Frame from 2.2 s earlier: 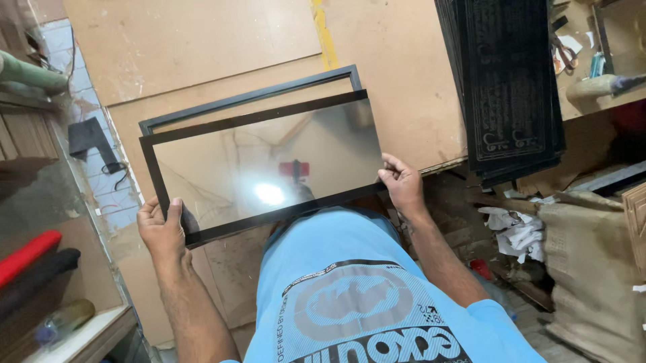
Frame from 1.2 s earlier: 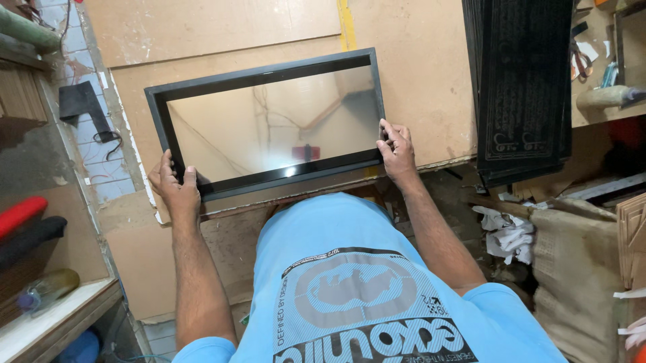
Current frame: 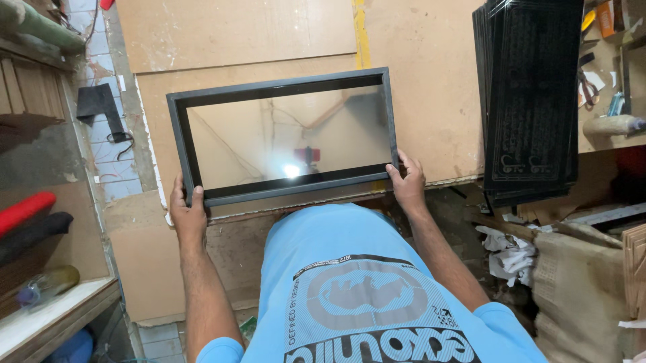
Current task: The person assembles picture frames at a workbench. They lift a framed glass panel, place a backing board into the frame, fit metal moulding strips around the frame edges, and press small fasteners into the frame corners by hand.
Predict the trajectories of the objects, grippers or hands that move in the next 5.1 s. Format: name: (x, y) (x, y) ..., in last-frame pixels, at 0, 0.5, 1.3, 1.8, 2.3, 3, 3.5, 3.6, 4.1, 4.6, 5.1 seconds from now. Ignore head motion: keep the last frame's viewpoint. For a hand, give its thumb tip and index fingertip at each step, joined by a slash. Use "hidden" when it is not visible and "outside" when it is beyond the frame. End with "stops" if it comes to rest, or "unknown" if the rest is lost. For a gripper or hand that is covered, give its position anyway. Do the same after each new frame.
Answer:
brown backing board: hidden hidden hidden hidden outside outside (642, 187) (611, 158) (275, 88) (262, 130) (271, 132)
left hand: (200, 188)/(180, 172) (220, 145)/(186, 116) (248, 147)/(208, 122) (362, 193)/(370, 158) (366, 179)/(363, 162) (392, 175)/(386, 167) (440, 178)/(444, 168) (436, 173)/(440, 158) (267, 165)/(243, 124) (157, 183)/(141, 174) (199, 202)/(173, 182)
right hand: (389, 167)/(397, 149) (379, 172)/(386, 152) (376, 178)/(385, 155) (366, 177)/(382, 155) (554, 236)/(552, 236) (573, 250)/(568, 246) (532, 227)/(524, 219) (515, 216)/(510, 209) (412, 160)/(407, 148) (339, 170)/(329, 155) (368, 171)/(378, 150)

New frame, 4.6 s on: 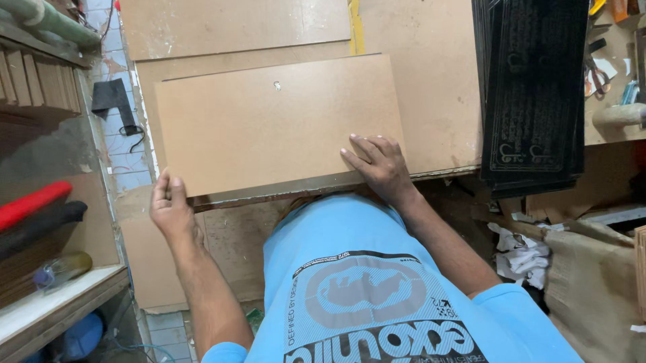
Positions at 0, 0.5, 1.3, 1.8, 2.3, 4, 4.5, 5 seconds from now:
left hand: (178, 174)/(163, 165) (217, 195)/(193, 175) (210, 192)/(192, 174) (199, 190)/(186, 179) (224, 205)/(179, 172) unknown
right hand: (355, 166)/(346, 150) (384, 168)/(395, 148) (385, 165)/(389, 149) (387, 159)/(391, 146) (393, 180)/(399, 161) outside outside outside

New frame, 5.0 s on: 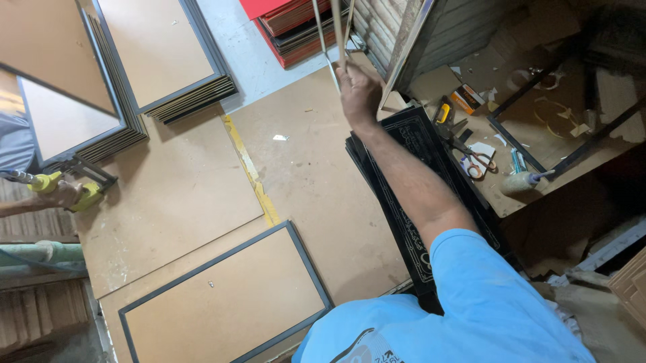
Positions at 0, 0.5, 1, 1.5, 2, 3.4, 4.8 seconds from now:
dark grey picture frame: (335, 30) (194, 271) (191, 332) (202, 333) (205, 331) (200, 336) (200, 336)
black-bordered glass panel: (409, 207) (409, 207) (409, 207) (409, 207) (409, 207) (402, 241) (255, 306)
right hand: (339, 71)/(341, 64) (234, 307)/(219, 310) (302, 329)/(297, 319) (311, 339)/(315, 312) (321, 329)/(322, 319) (369, 321)/(380, 298) (374, 337)/(385, 316)

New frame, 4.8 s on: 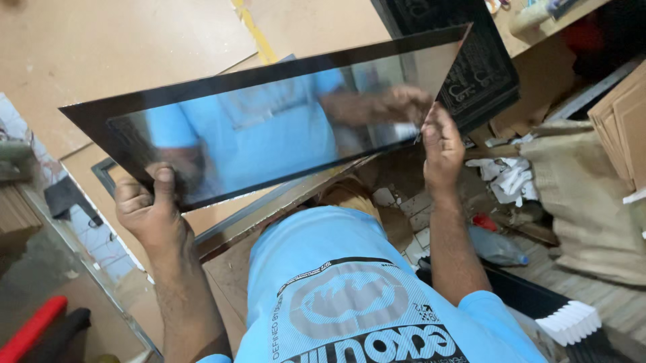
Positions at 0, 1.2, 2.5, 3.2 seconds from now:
black-bordered glass panel: (283, 119) (205, 166) (201, 170) (218, 165)
left hand: (167, 170)/(155, 181) (189, 246)/(153, 239) (134, 179)/(104, 170) (149, 173)/(107, 166)
right hand: (427, 128)/(435, 109) (331, 154)/(328, 132) (334, 148)/(326, 133) (308, 137)/(312, 126)

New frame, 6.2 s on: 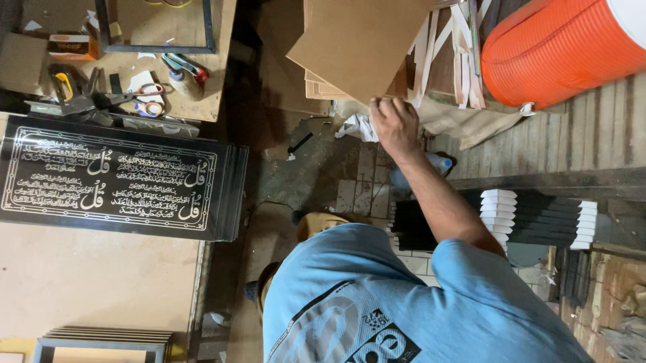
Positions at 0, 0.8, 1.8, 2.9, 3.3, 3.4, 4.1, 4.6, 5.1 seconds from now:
brown backing board: (361, 40) (267, 109) outside outside outside stops
right hand: (376, 108)/(374, 99) (327, 165)/(318, 131) outside outside outside/(122, 360) outside/(119, 359) outside/(142, 350) outside/(148, 352) (158, 361)/(157, 336)

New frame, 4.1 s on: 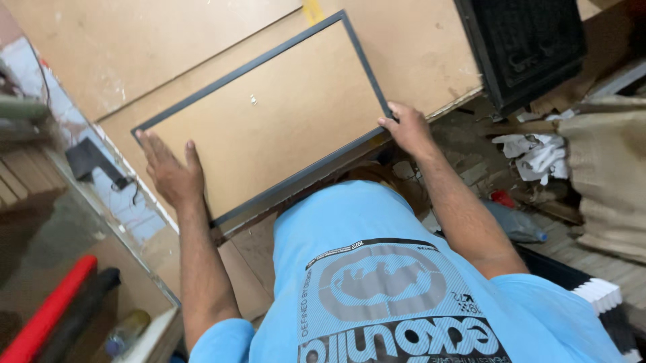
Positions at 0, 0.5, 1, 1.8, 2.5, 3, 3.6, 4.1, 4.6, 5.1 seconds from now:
left hand: (191, 145)/(144, 131) (291, 136)/(249, 108) (398, 137)/(400, 95) (400, 118)/(394, 111) (410, 107)/(391, 98) (410, 101)/(389, 97) (405, 83)/(401, 79) (368, 94)/(364, 86) (364, 80)/(357, 66) (301, 162)/(286, 150)
right hand: (380, 121)/(385, 109) (376, 120)/(385, 115) (397, 128)/(399, 112) (537, 21)/outside (507, 18)/outside outside outside outside outside (422, 36)/(412, 11)

